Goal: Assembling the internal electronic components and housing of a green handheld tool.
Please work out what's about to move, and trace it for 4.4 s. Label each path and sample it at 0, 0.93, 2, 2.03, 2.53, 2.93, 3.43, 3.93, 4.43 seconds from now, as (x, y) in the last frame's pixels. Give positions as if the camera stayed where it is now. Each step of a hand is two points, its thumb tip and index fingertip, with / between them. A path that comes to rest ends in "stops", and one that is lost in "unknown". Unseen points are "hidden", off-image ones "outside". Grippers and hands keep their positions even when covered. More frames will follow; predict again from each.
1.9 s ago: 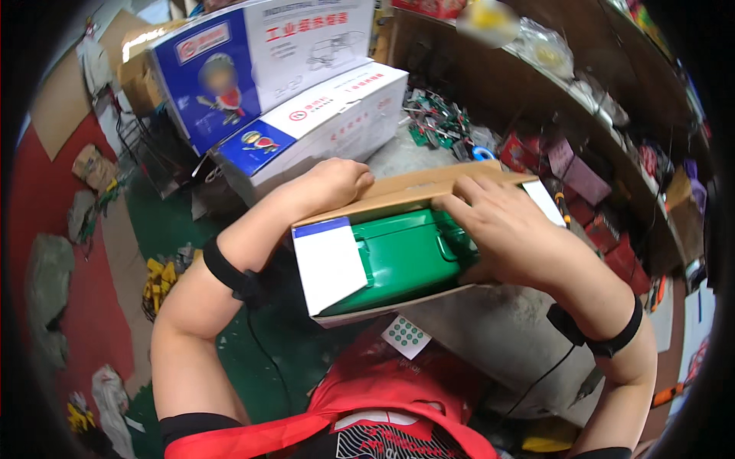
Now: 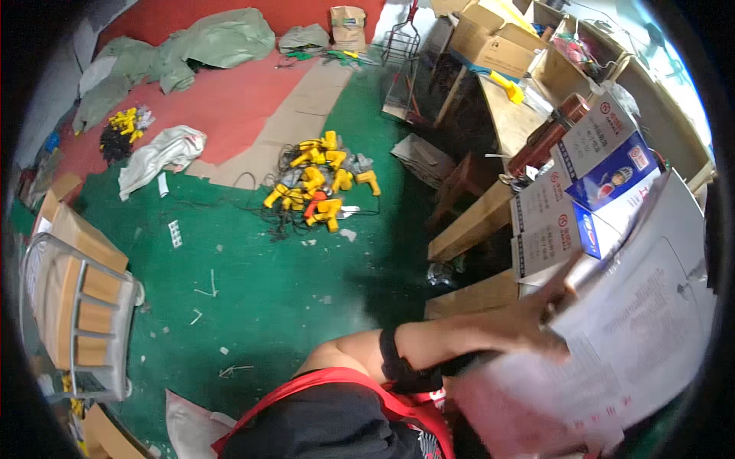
white and blue cardboard box: (597, 333) (600, 285) stops
green metal tool case: hidden outside outside outside outside outside (530, 458) (562, 451) (586, 361)
left hand: (565, 378)/(578, 275) (546, 327)/(541, 321) (495, 425)/(507, 413) (495, 427)/(507, 414) (503, 432)/(498, 428) (508, 445)/(512, 437) (540, 401)/(554, 376) (522, 400)/(549, 381) (465, 367)/(496, 321)

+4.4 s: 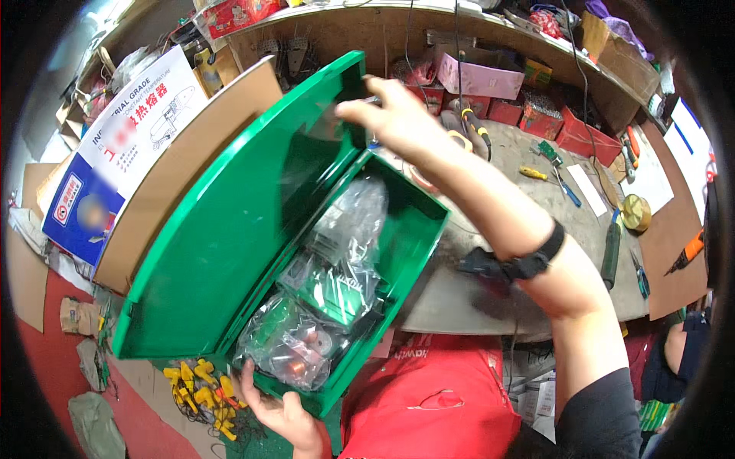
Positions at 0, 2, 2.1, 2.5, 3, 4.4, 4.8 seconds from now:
green metal tool case: (287, 252) (322, 221) stops
green handheld pipe welding tool: (333, 281) (559, 271) (549, 316) (583, 253) (520, 231) (562, 348) (555, 303)
large clear plastic bag: (342, 247) (586, 296) (595, 287) (623, 251) (543, 195) (378, 259) (219, 280)
right hand: (336, 109)/(369, 82) (520, 305)/(508, 218) (496, 359)/(501, 293) (518, 363)/(521, 338) (474, 381)/(483, 354) (538, 411)/(561, 371) (576, 331)/(571, 300)

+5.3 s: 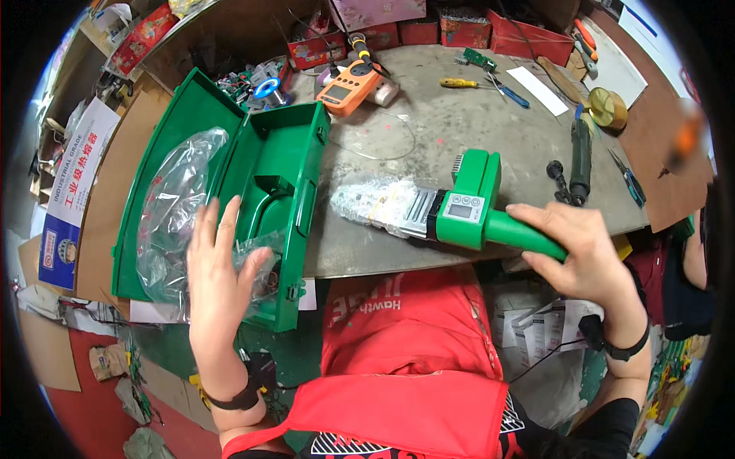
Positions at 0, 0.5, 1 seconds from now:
green handheld pipe welding tool: (469, 212) (462, 199) (440, 230)
left hand: (251, 250)/(234, 202) (399, 284)/(396, 187) (414, 250)/(417, 189)
right hand: (532, 255)/(518, 211) (516, 142)/(503, 159) (568, 175)/(588, 154)

